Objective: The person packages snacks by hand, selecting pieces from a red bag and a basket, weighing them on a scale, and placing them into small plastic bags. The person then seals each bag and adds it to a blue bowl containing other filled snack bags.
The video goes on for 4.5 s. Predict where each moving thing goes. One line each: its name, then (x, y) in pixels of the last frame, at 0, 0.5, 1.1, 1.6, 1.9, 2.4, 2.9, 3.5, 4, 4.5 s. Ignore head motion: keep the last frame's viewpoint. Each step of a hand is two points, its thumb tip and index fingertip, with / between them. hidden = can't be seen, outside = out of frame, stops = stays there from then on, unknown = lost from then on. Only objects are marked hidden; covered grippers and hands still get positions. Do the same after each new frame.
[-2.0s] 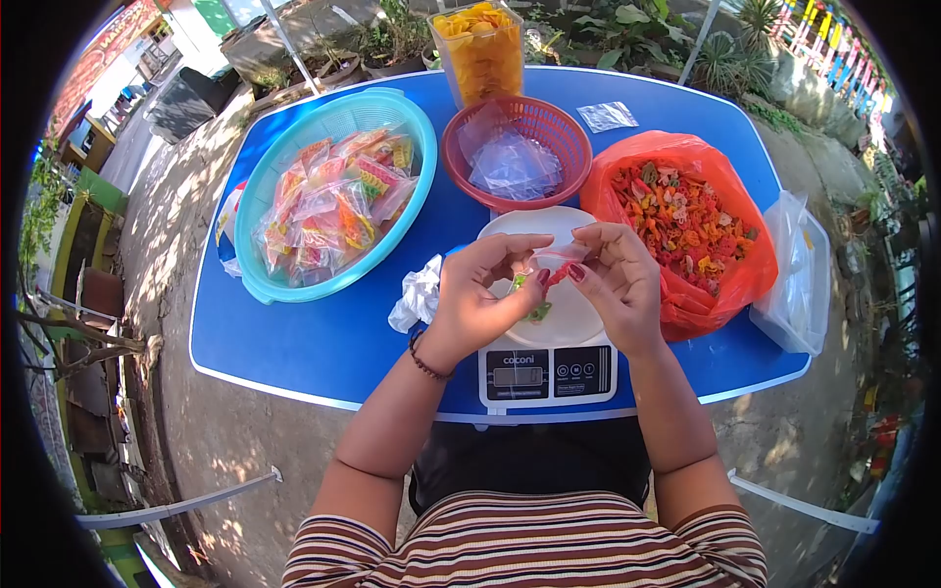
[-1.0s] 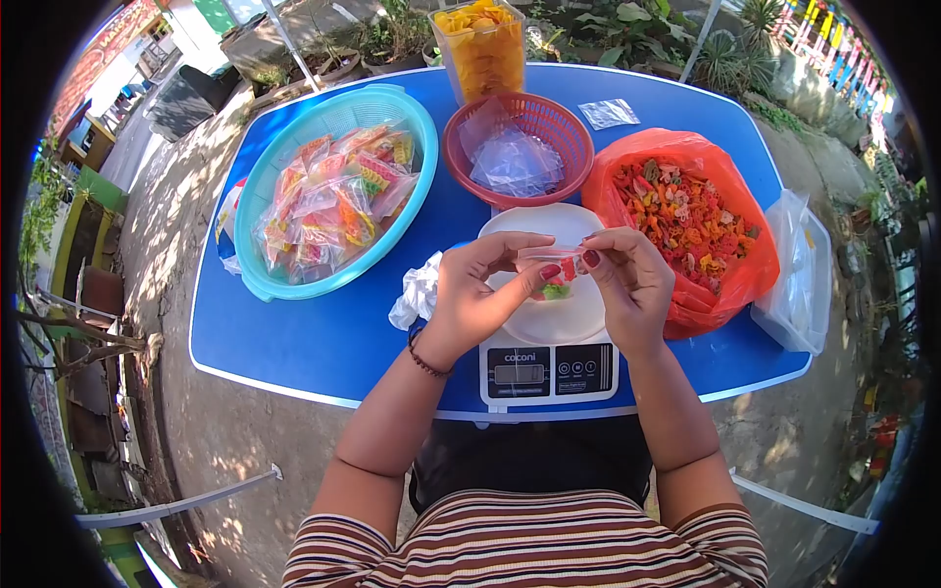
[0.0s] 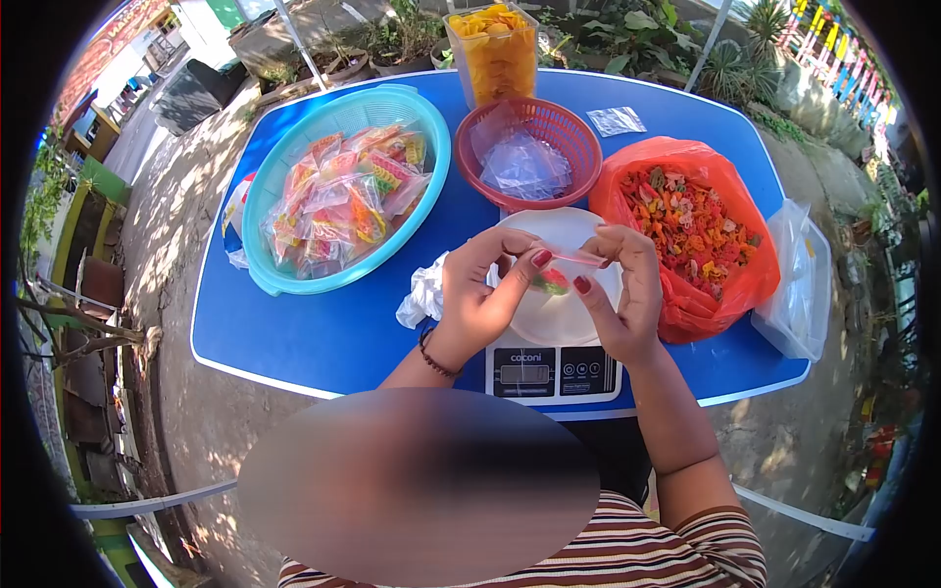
small clear zip bag with red and green snacks: (554, 272) (498, 232) (432, 200) (382, 179) stops
left hand: (539, 257)/(537, 254) (492, 240)/(428, 188) (486, 230)/(395, 163) (599, 304)/(593, 232) (671, 248)/(687, 230) (672, 245)/(676, 200) (663, 258)/(675, 228) (658, 261)/(675, 237) (658, 260)/(670, 241) (657, 259)/(664, 236)
right hand: (579, 273)/(598, 250) (516, 236)/(509, 219) (423, 198)/(413, 170) (635, 215)/(635, 196) (698, 232)/(705, 206) (678, 250)/(689, 210) (712, 239)/(711, 219) (701, 231)/(701, 200) (704, 242)/(708, 235) (692, 242)/(689, 232)

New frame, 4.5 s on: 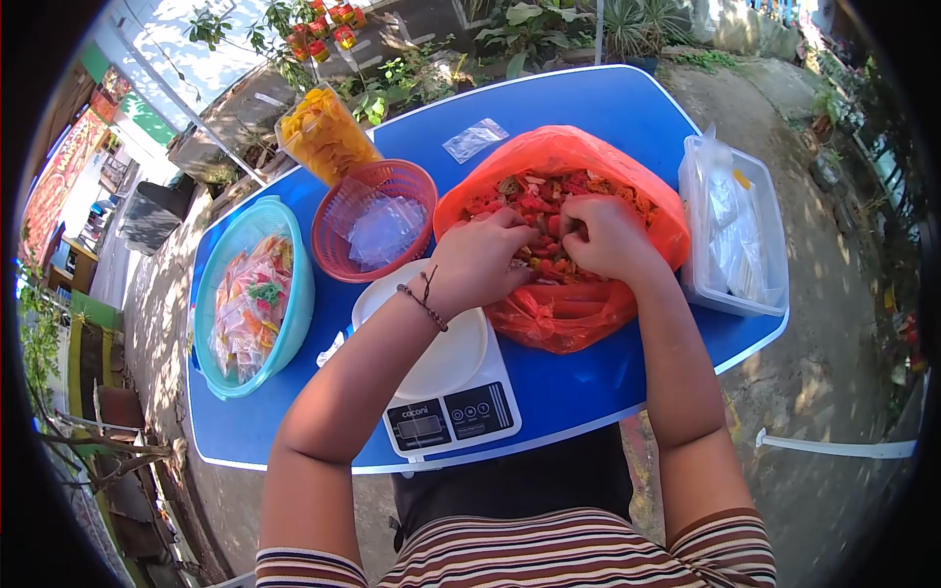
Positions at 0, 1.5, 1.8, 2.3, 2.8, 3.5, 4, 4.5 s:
red snack stick: hidden hidden (427, 313) hidden hidden hidden hidden (420, 355)
left hand: (526, 276)/(531, 248) (485, 237)/(487, 214) (425, 285)/(417, 274) (504, 304)/(500, 281) (543, 320)/(523, 307) (521, 293)/(519, 249) (494, 257)/(497, 234) (484, 259)/(489, 226)
right hand: (570, 239)/(568, 229) (520, 238)/(511, 220) (469, 318)/(459, 304) (551, 215)/(535, 188) (600, 222)/(587, 208) (569, 279)/(556, 244) (561, 259)/(541, 251) (543, 270)/(521, 245)

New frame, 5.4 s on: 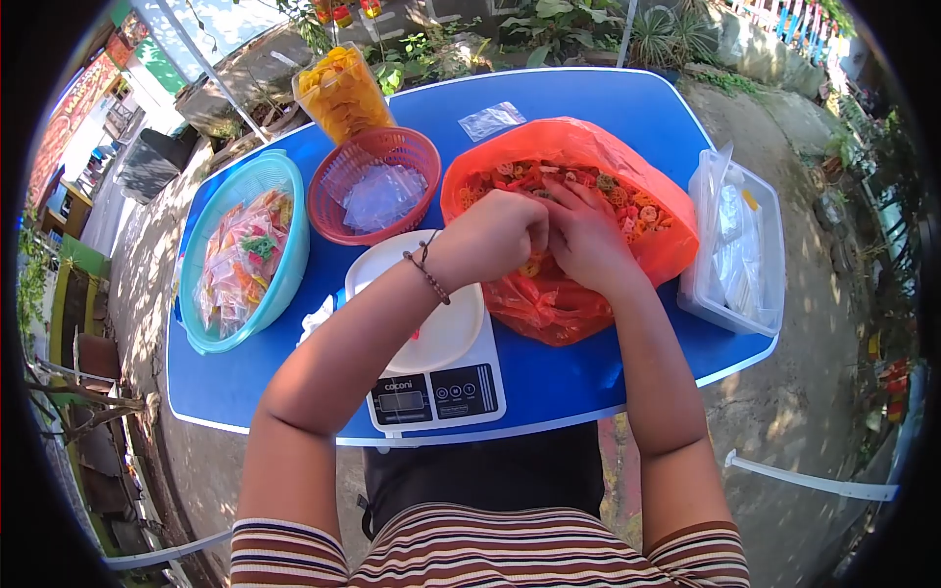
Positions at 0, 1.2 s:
left hand: (521, 236)/(536, 241) (412, 281)/(415, 267)
right hand: (545, 226)/(540, 208) (461, 298)/(444, 290)

